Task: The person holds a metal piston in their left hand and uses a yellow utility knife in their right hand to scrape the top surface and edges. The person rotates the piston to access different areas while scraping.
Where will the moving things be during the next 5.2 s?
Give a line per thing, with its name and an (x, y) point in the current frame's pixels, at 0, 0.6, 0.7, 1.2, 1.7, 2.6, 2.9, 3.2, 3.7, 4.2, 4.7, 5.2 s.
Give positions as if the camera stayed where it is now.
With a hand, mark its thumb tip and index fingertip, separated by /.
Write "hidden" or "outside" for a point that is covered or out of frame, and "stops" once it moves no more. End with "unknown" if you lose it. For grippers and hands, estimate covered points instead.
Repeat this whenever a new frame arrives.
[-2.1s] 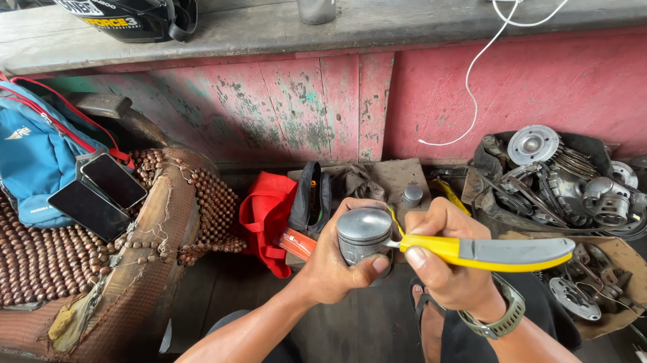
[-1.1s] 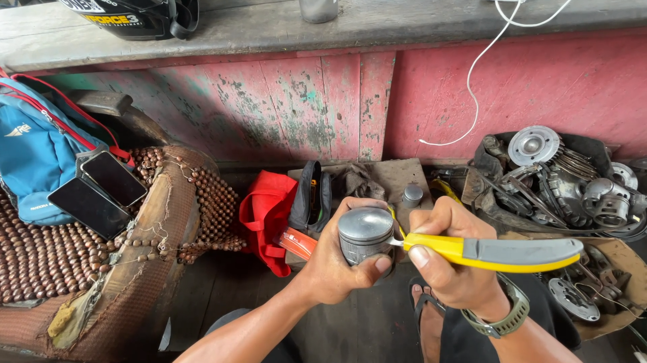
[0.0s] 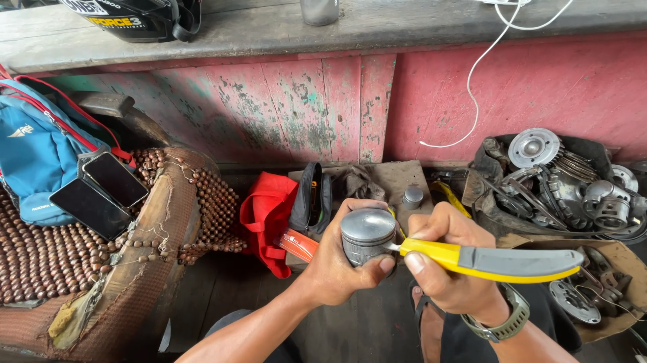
yellow and grey utility knife: (483, 259) (485, 257) (482, 261) (481, 264) (479, 260) (477, 261) (501, 238) (496, 248) (476, 252) stops
left hand: (393, 264)/(383, 211) (391, 262)/(381, 212) (392, 262)/(382, 212) (393, 261)/(380, 209) (392, 258)/(379, 208) (393, 259)/(382, 208) (383, 266)/(387, 220) (378, 270)/(388, 213) (385, 255)/(382, 207) (388, 254)/(376, 205) (391, 253)/(373, 200) (395, 254)/(375, 200)
right hand: (412, 249)/(430, 248) (416, 246)/(434, 243) (412, 250)/(429, 247) (411, 252)/(429, 246) (410, 248)/(428, 246) (406, 249)/(427, 246) (448, 229)/(451, 222) (441, 238)/(444, 231) (408, 240)/(420, 238) stops

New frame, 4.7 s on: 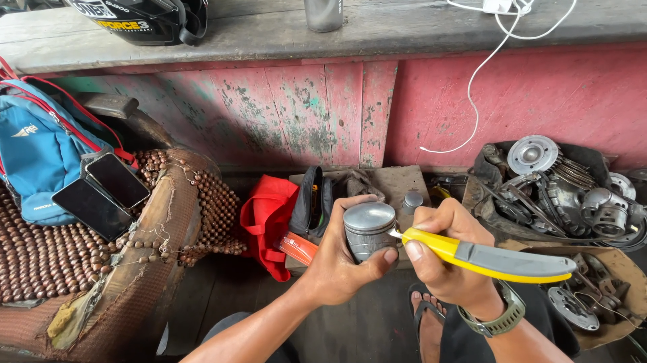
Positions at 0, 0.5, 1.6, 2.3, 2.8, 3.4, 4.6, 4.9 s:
yellow and grey utility knife: (480, 257) (477, 258) (473, 264) (474, 264) (474, 272) (467, 281) (463, 295) (464, 296)
right hand: (413, 238)/(423, 236) (411, 242)/(423, 238) (408, 243)/(421, 238) (411, 243)/(423, 240) (409, 246)/(425, 242) (402, 255)/(419, 246) (397, 263)/(423, 253) (399, 262)/(423, 253)

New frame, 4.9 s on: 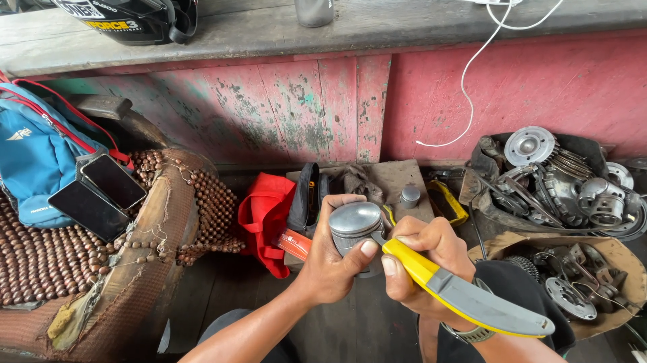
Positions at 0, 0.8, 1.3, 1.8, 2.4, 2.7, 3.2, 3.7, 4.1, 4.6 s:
yellow and grey utility knife: (455, 289) (456, 288) (456, 285) (456, 289) (451, 285) (479, 269) (476, 265) (463, 252) (455, 263) (449, 271)
left hand: (375, 244)/(364, 204) (380, 253)/(365, 206) (378, 255)/(364, 205) (378, 255)/(365, 206) (379, 254)/(365, 206) (376, 259)/(364, 207) (372, 254)/(362, 205) (382, 244)/(360, 202) stops
right hand: (390, 257)/(415, 247) (392, 255)/(418, 248) (392, 253)/(419, 246) (391, 258)/(417, 249) (386, 259)/(409, 248) (418, 248)/(427, 236) (419, 249)/(426, 236) (401, 235)/(412, 230) (394, 241)/(414, 234) (387, 246)/(408, 235)

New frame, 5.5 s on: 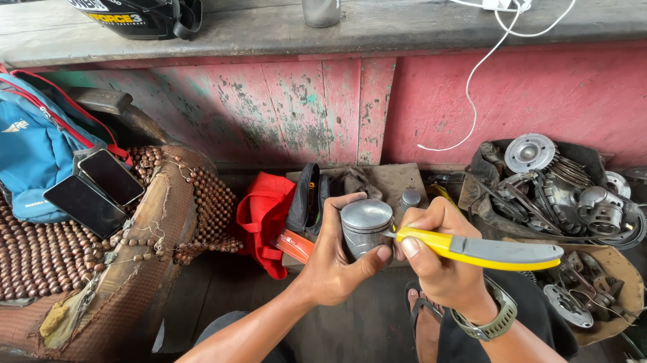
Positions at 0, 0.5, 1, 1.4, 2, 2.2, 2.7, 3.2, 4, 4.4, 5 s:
silver metal piston: (366, 229) (368, 230) (368, 230) (368, 232) (365, 246) (363, 254) (359, 256) (362, 232) (350, 228) (334, 221) (318, 225)
yellow and grey utility knife: (472, 249) (476, 244) (478, 245) (475, 249) (478, 257) (480, 266) (469, 270) (460, 247) (447, 242) (431, 235) (384, 237)
left hand: (385, 251)/(363, 201) (384, 253)/(367, 204) (383, 254)/(368, 204) (384, 255)/(370, 204) (383, 271)/(363, 217) (380, 281)/(360, 222) (382, 285)/(361, 222) (377, 250)/(369, 200) (366, 246)/(356, 198) (355, 235)/(335, 191) (353, 250)/(297, 196)
right hand: (408, 238)/(419, 236) (409, 235)/(425, 234) (411, 236)/(429, 236) (408, 239)/(425, 239) (411, 252)/(421, 246) (413, 264)/(424, 255) (403, 265)/(414, 256) (401, 236)/(405, 234) (390, 229)/(396, 231) (392, 212)/(384, 190) (355, 200)/(357, 180)

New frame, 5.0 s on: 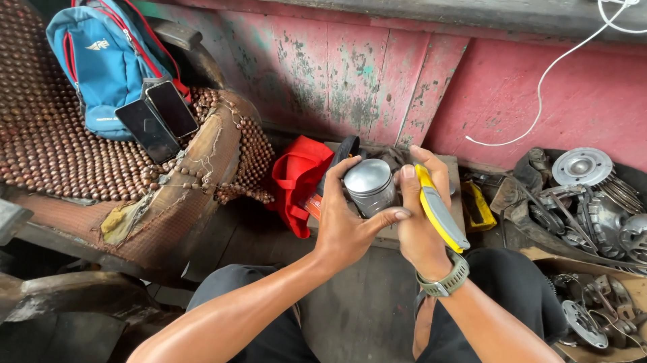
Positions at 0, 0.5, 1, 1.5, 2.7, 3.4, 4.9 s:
silver metal piston: (371, 187) (389, 202) (416, 254) (440, 292) (394, 229) (370, 231) (406, 214)
yellow and grey utility knife: (437, 209) (450, 212) (476, 255) (491, 282) (470, 233) (483, 250) (515, 256)
left hand: (406, 215)/(353, 155) (390, 227)/(368, 172) (139, 108)/(62, 123) (109, 109)/(38, 122) (412, 268)/(387, 205) (385, 248)/(378, 220) (431, 238)/(420, 199)
right hand: (414, 167)/(418, 148) (413, 178)/(399, 168) (429, 217)/(406, 196) (454, 245)/(426, 221) (442, 198)/(430, 163) (433, 234)/(441, 221) (459, 233)/(463, 223)

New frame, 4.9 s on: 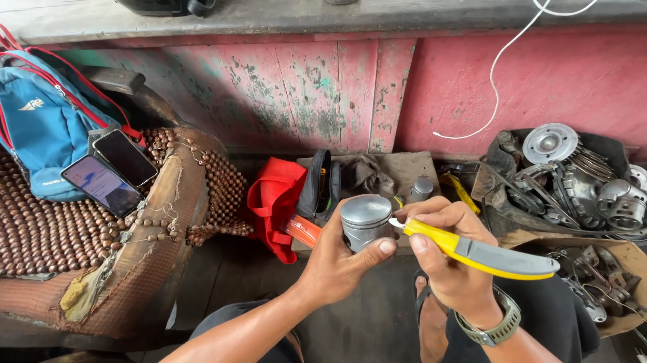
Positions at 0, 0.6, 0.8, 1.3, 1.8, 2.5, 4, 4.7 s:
silver metal piston: (367, 223) (369, 218) (371, 218) (373, 214) stops
yellow and grey utility knife: (474, 251) (471, 264) (474, 264) (476, 264) (472, 271) (463, 275) (463, 283) (458, 290)
left hand: (392, 244)/(381, 205) (390, 238)/(376, 194) (394, 237)/(378, 193) (399, 233)/(378, 188) (397, 228)/(379, 177) (394, 233)/(384, 182) (388, 233)/(390, 192) (392, 232)/(390, 195)
right hand: (417, 235)/(421, 225) (414, 241)/(424, 229) (417, 243)/(426, 229) (418, 240)/(429, 226) (417, 242)/(430, 230) (408, 244)/(421, 232) (407, 248)/(419, 240) (403, 251)/(423, 244)

